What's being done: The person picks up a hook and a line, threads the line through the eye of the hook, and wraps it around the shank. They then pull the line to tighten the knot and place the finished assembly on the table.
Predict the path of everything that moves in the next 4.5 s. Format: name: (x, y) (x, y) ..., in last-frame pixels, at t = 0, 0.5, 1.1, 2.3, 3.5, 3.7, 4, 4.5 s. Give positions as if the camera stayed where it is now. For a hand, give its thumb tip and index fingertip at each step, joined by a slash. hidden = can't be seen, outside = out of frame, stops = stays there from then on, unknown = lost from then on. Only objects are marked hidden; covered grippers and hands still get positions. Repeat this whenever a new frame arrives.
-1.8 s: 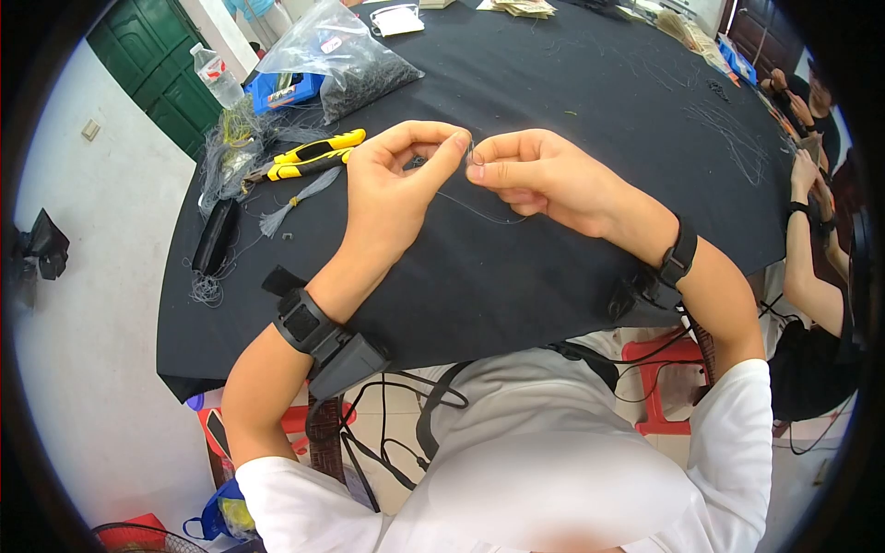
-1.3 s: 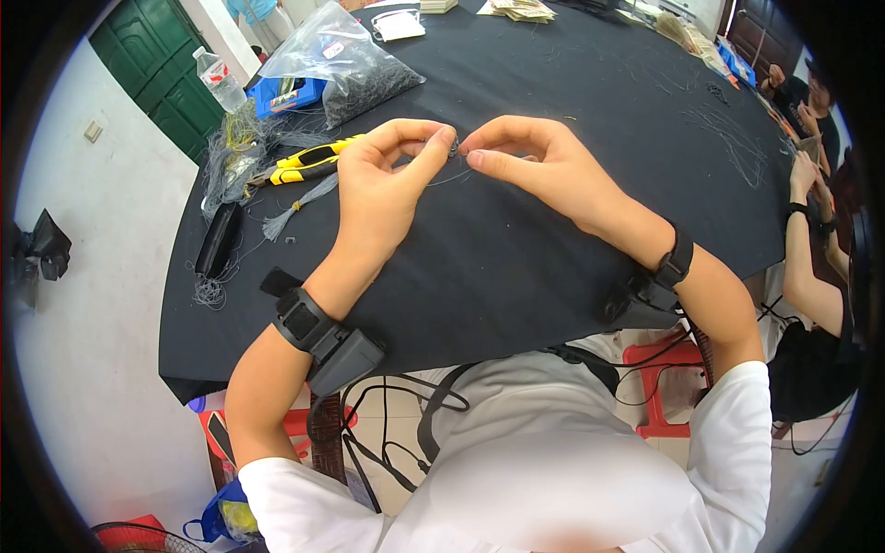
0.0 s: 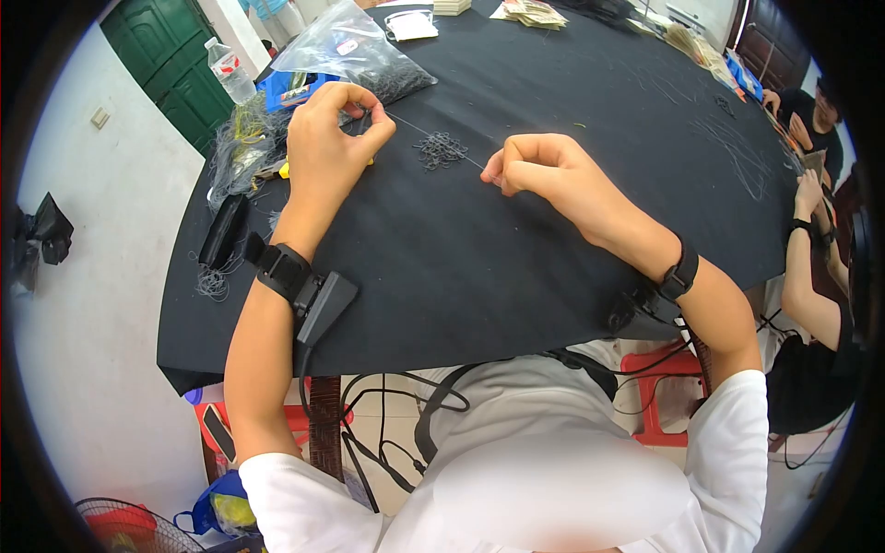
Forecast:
thin gray fishing line with tied hook: (437, 141) (402, 138) (384, 142) (478, 190) (481, 116) (485, 87) (578, 26) hidden
left hand: (380, 113)/(368, 107) (309, 104)/(296, 99) (277, 112)/(263, 110) (474, 155)/(478, 144) (409, 93)/(413, 80) (362, 79)/(369, 70) (375, 89)/(386, 84) (431, 138)/(440, 139)
right hand: (507, 175)/(515, 194) (508, 181)/(519, 199) (507, 186)/(522, 204) (495, 172)/(482, 169) (514, 138)/(508, 140) (531, 104)/(529, 107) (593, 17)/(589, 22) outside/(553, 5)

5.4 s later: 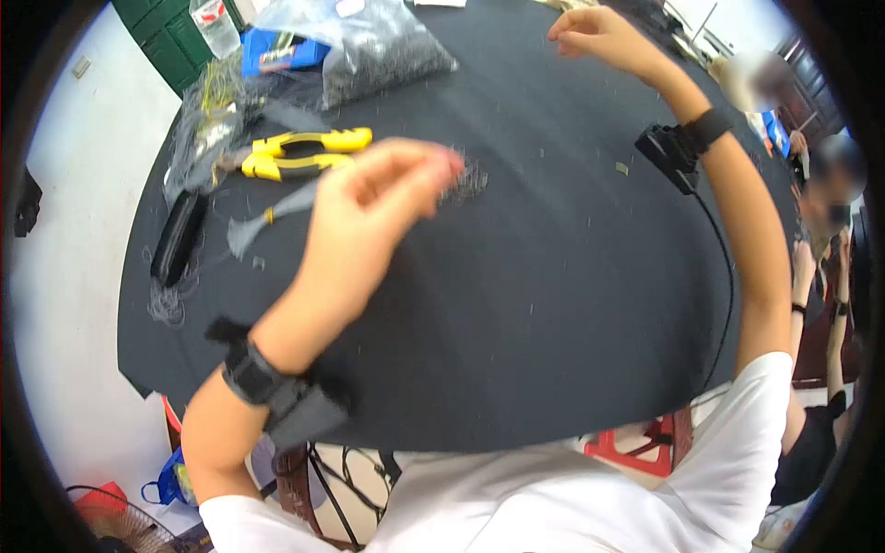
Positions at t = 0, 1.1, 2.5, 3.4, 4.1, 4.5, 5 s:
thin gray fishing line: hidden hidden (796, 142) (524, 252) (510, 266) (508, 267) (517, 284)
small dark fishing hook: hidden hidden hidden hidden hidden (460, 240) (499, 245)
left hand: (445, 172)/(455, 170) (427, 197)/(420, 194) (437, 201)/(444, 185) (479, 220)/(487, 199) (453, 236)/(455, 214) (446, 249)/(445, 229) (488, 253)/(494, 231)
right hand: (561, 36)/(556, 39) (771, 267)/(767, 262) (794, 137)/(799, 134) (547, 234)/(531, 225) (534, 243)/(521, 231) (528, 245)/(518, 235) (524, 268)/(514, 258)

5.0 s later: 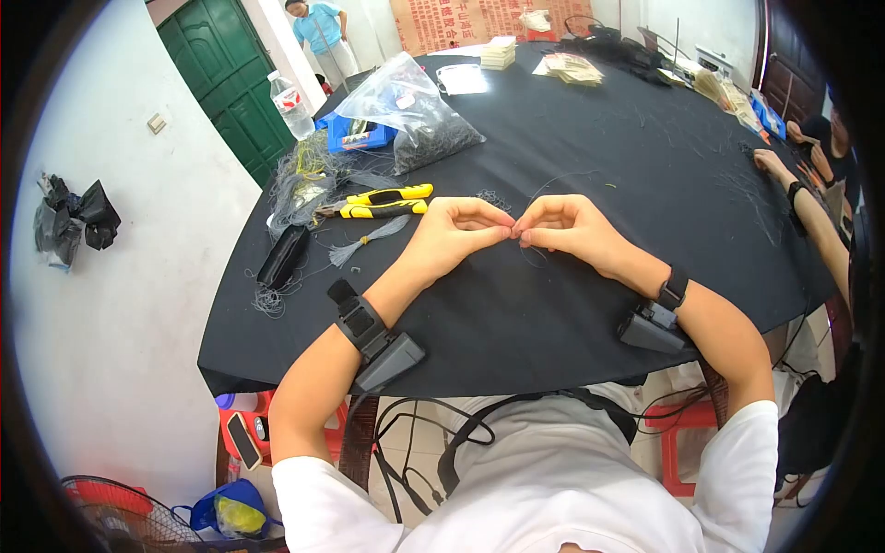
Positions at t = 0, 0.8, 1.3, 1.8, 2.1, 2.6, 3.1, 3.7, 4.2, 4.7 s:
thin gray fishing line: (527, 249) (523, 239) (523, 212) (521, 218) (523, 215) (522, 217) (521, 217) (520, 218) (521, 217) (516, 227)
small dark fishing hook: (513, 229) (513, 219) (517, 218) (521, 216) (520, 219) (514, 208) (514, 205) (516, 211) stops
left hand: (506, 233)/(510, 224) (510, 225)/(516, 215) (520, 225)/(531, 222) (514, 221)/(520, 226) (511, 220)/(517, 224) (505, 213)/(511, 217) (501, 208)/(511, 215) (505, 214)/(513, 218) (509, 216)/(515, 220) (511, 222)/(519, 225)
right hand: (528, 236)/(523, 234) (532, 222)/(523, 221) (534, 210)/(525, 203) (536, 209)/(526, 199) (540, 205)/(530, 193) (539, 202)/(531, 195) (537, 205)/(530, 198) (539, 206)/(536, 200) (538, 212)/(531, 202) (537, 216)/(529, 208)

